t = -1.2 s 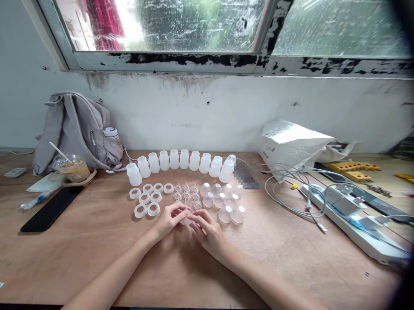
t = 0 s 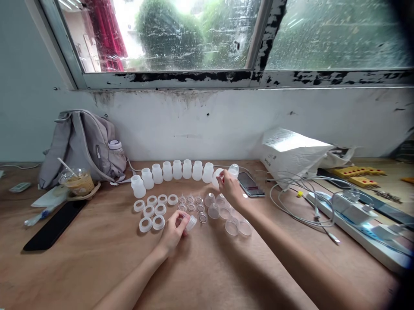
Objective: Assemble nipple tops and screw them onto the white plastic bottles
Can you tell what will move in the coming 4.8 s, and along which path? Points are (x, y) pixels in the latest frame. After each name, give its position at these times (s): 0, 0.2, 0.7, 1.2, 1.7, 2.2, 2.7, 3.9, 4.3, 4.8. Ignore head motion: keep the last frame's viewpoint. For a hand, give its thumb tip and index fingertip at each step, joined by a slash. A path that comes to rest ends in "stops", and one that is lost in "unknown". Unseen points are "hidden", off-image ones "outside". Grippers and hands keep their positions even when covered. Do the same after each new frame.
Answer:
white plastic bottle: (217, 179) (220, 179) (215, 234) (204, 226) (205, 231) (206, 231) (206, 228) (206, 227) (205, 230) (208, 240)
left hand: (188, 215)/(188, 219) (186, 213)/(186, 218) (184, 212)/(183, 218) (184, 212)/(184, 222) (188, 216)/(182, 228) (188, 216)/(183, 226) (186, 218)/(187, 208) (189, 217)/(184, 206) (193, 221)/(192, 218) (193, 226)/(193, 219)
right hand: (219, 177)/(218, 177) (223, 182)/(225, 181) (214, 232)/(212, 227) (201, 240)/(202, 218) (204, 242)/(201, 222) (204, 241)/(203, 222) (204, 238)/(204, 221) (202, 239)/(204, 223) (201, 241)/(203, 225) (201, 239)/(201, 231)

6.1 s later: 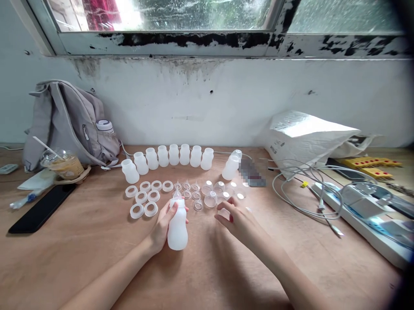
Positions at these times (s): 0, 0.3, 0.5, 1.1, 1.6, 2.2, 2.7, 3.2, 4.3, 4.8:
white plastic bottle: (177, 231) (180, 232) (182, 236) (185, 235) (185, 233) (186, 233) (185, 229) (190, 222) (218, 162) (218, 163)
white collar with nipple: (177, 202) (180, 204) (187, 208) (200, 217) (201, 215) (201, 216) (199, 213) (204, 211) (222, 154) (221, 154)
clear dome cap: (224, 214) (226, 212) (217, 203) (212, 203) (207, 210) (205, 213) (205, 215) (212, 213) (223, 150) (223, 150)
left hand: (178, 202)/(184, 199) (188, 217)/(185, 199) (193, 227)/(190, 205) (197, 235)/(199, 215) (196, 231)/(200, 213) (197, 235)/(196, 211) (196, 233)/(195, 211) (201, 231)/(199, 206) (155, 190)/(158, 190) (153, 191)/(154, 191)
right hand: (219, 213)/(219, 212) (223, 212)/(223, 207) (217, 208)/(219, 201) (218, 202)/(215, 192) (214, 209)/(211, 200) (210, 213)/(210, 207) (208, 212)/(208, 209) (215, 210)/(212, 200) (221, 151)/(222, 146) (221, 151)/(222, 145)

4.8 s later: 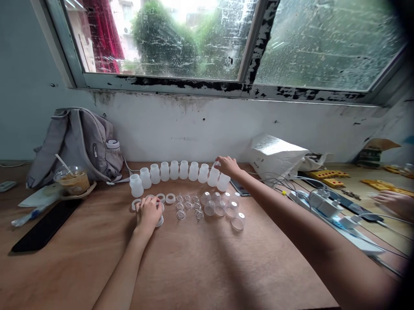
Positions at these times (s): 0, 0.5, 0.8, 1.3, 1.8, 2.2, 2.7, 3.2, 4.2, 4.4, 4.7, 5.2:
white screw collar: hidden hidden (161, 206) (188, 217) (197, 226) (198, 226) (198, 226) (198, 223) (203, 227) (203, 228) (202, 227) (200, 219)
clear silicone nipple: (199, 214) (199, 214) (199, 214) (199, 224) (199, 223) (199, 222) (199, 223) (197, 224) (203, 223) stops
left hand: (159, 203)/(160, 203) (165, 206)/(160, 210) (165, 207)/(162, 209) (194, 220)/(189, 214) (205, 234)/(202, 219) (205, 234)/(203, 219) (202, 226)/(200, 221) (196, 212)/(196, 219) (202, 220)/(199, 224) (202, 222)/(199, 226) (201, 221)/(199, 224) (201, 222)/(200, 218)
right hand: (216, 166)/(216, 162) (202, 197)/(199, 194) (203, 215)/(201, 211) (201, 227)/(198, 224) (207, 216)/(202, 216) (207, 217)/(202, 217) (207, 217)/(202, 217) (202, 222)/(200, 222) (203, 217)/(203, 222) (202, 219)/(203, 223) (201, 218)/(202, 223) (202, 219)/(201, 218)

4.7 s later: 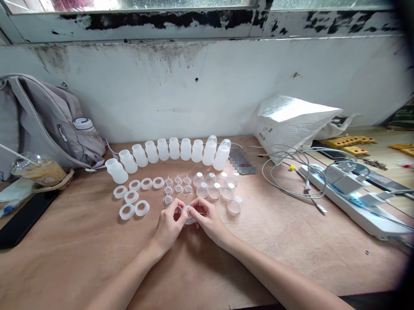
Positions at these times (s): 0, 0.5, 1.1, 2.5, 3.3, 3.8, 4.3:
white screw collar: (190, 215) (187, 207) (188, 206) (192, 209) (194, 208) (189, 206) (188, 213)
left hand: (188, 209)/(187, 212) (188, 210)/(188, 204) (188, 211)/(189, 204) (191, 216)/(194, 205) (192, 216)/(195, 203) (188, 210)/(190, 202) (188, 210)/(189, 210)
right hand: (188, 207)/(190, 211) (189, 207)/(188, 205) (190, 208)/(189, 205) (193, 209)/(197, 211) (196, 208)/(198, 208) (194, 207)/(190, 206) (192, 212)/(190, 213)

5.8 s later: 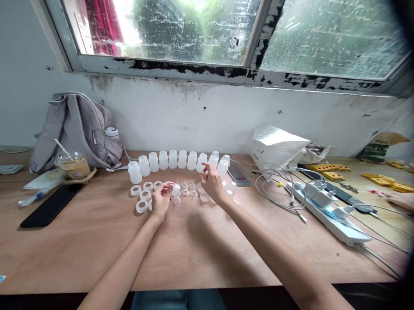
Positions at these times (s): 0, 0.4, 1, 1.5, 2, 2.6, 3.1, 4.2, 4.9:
white plastic bottle: (202, 162) (201, 163) (199, 178) (199, 201) (200, 204) stops
white screw collar: (176, 189) (177, 190) (178, 193) (184, 193) (185, 195) (185, 198) (185, 198) (184, 201) (186, 198)
clear silicone nipple: (172, 189) (173, 189) (175, 192) (180, 192) (181, 194) (180, 196) (180, 195) (179, 199) (181, 195)
left hand: (172, 185)/(174, 185) (174, 186)/(176, 184) (175, 186)/(178, 189) (182, 190)/(181, 190) (182, 190)/(182, 191) (182, 191)/(182, 193) (182, 191)/(182, 193) (182, 191)/(180, 202) (184, 192)/(183, 192)
right hand: (204, 174)/(201, 164) (202, 163)/(202, 158) (205, 172)/(206, 173) (198, 208)/(203, 191) (200, 212)/(200, 197) stops

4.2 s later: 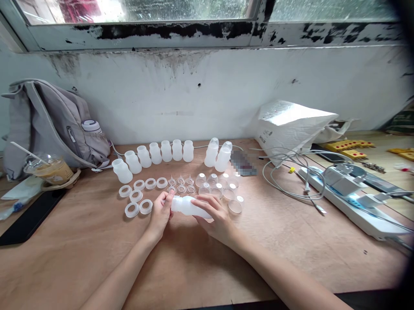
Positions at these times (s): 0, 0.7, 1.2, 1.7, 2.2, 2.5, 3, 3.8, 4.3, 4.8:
white plastic bottle: (197, 208) (199, 207) (202, 215) (196, 209) (199, 216) (195, 214) (194, 217) (192, 215) (180, 210) (181, 213)
white screw collar: (177, 203) (179, 199) (181, 201) (180, 199) (181, 200) (182, 195) (179, 200) (181, 195) (175, 190) (185, 192)
clear silicone nipple: (171, 201) (173, 197) (176, 196) (175, 195) (175, 194) (178, 190) (174, 193) (177, 188) (172, 181) (187, 181)
clear dome cap: (235, 205) (235, 205) (235, 205) (235, 205) (235, 205) (235, 205) (235, 205) (235, 205) (234, 205) (228, 191)
left hand: (174, 192)/(173, 204) (176, 193)/(176, 192) (179, 196)/(176, 187) (180, 197)/(185, 197) (179, 198)/(185, 192) (179, 195)/(188, 196) (180, 198)/(185, 202) (189, 204)/(194, 202) (180, 198)/(184, 196) (185, 201)/(186, 198)
right hand: (198, 213)/(190, 202) (196, 215)/(193, 198) (199, 206)/(196, 209) (192, 218)/(194, 203) (199, 204)/(189, 210) (187, 220)/(191, 204) (189, 222)/(193, 213) (196, 203)/(189, 203) (227, 195)/(228, 198) (227, 193)/(225, 186)

